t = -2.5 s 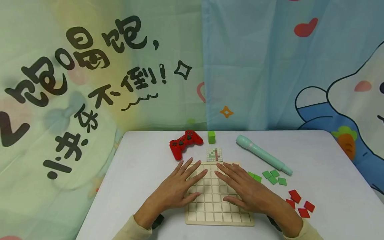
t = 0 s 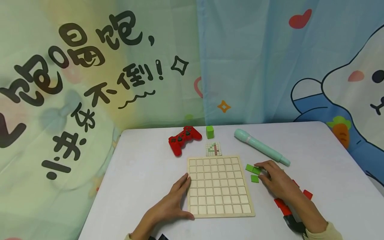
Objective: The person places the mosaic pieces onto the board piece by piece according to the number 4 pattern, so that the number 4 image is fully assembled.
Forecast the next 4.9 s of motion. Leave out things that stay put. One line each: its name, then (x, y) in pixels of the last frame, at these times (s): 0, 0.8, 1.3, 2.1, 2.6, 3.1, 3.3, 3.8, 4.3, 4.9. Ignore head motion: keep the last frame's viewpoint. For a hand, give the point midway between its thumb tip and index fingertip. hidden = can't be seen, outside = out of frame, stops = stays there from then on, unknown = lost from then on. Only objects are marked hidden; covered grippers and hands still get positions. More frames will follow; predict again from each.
green square tile: hidden hidden (266, 167) (265, 167) (259, 165) (227, 161) (221, 162) stops
right hand: (258, 169) (261, 167) (269, 165) (268, 166) (261, 165) (230, 160) (225, 161) (224, 161) (230, 157) (278, 167)

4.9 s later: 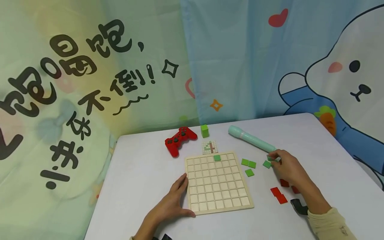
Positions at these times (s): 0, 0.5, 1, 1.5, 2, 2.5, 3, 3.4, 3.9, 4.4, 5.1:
green square tile: (267, 164) (266, 164) (265, 165) (257, 159) (219, 163) (211, 165) stops
right hand: (270, 159) (267, 163) (267, 164) (257, 159) (221, 161) (214, 163) (217, 161) (249, 154) (253, 166) (251, 170) (250, 168)

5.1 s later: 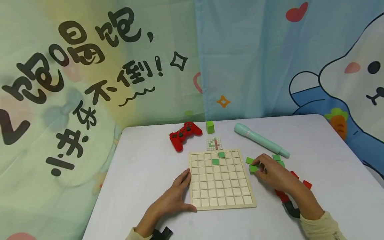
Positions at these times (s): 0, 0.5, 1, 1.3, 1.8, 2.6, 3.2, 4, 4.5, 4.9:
lime green square tile: (253, 169) (222, 165) (209, 169) stops
lime green square tile: (250, 161) (250, 161) (250, 161) (250, 161) (250, 161) (250, 161) (246, 160) (205, 177) stops
right hand: (255, 168) (226, 165) (213, 168) (213, 169) (240, 155) (253, 160) (248, 159) (209, 176) (207, 176) (210, 175)

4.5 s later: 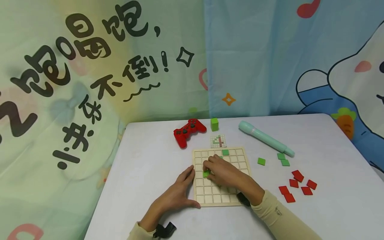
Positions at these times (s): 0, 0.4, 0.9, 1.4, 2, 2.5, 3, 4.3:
green square tile: (285, 163) (285, 163) hidden hidden (285, 163) (283, 163) (255, 165) (206, 182)
right hand: (211, 173) (215, 172) (265, 155) (280, 158) (285, 160) (284, 162) (255, 165) (210, 183)

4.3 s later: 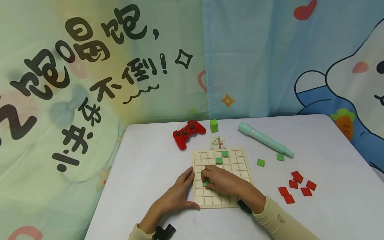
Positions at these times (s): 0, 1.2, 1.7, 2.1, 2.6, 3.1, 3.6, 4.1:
lime green square tile: (261, 163) (261, 163) (260, 160) (239, 164) (217, 180) (214, 181) stops
right hand: (209, 184) (265, 161) (263, 160) (243, 164) (221, 179) (218, 181) stops

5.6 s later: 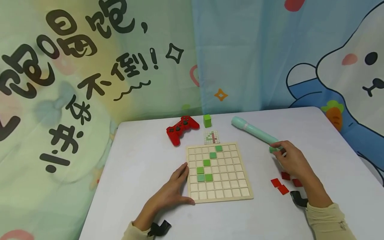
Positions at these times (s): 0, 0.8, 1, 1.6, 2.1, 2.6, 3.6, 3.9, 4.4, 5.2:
green square tile: (273, 149) (273, 151) (272, 153) (270, 153) (265, 153) (223, 174) (216, 177) stops
right hand: (273, 148) (273, 152) (274, 153) (271, 154) (264, 154) (226, 173) (220, 178) (229, 171) (295, 153) (291, 170)

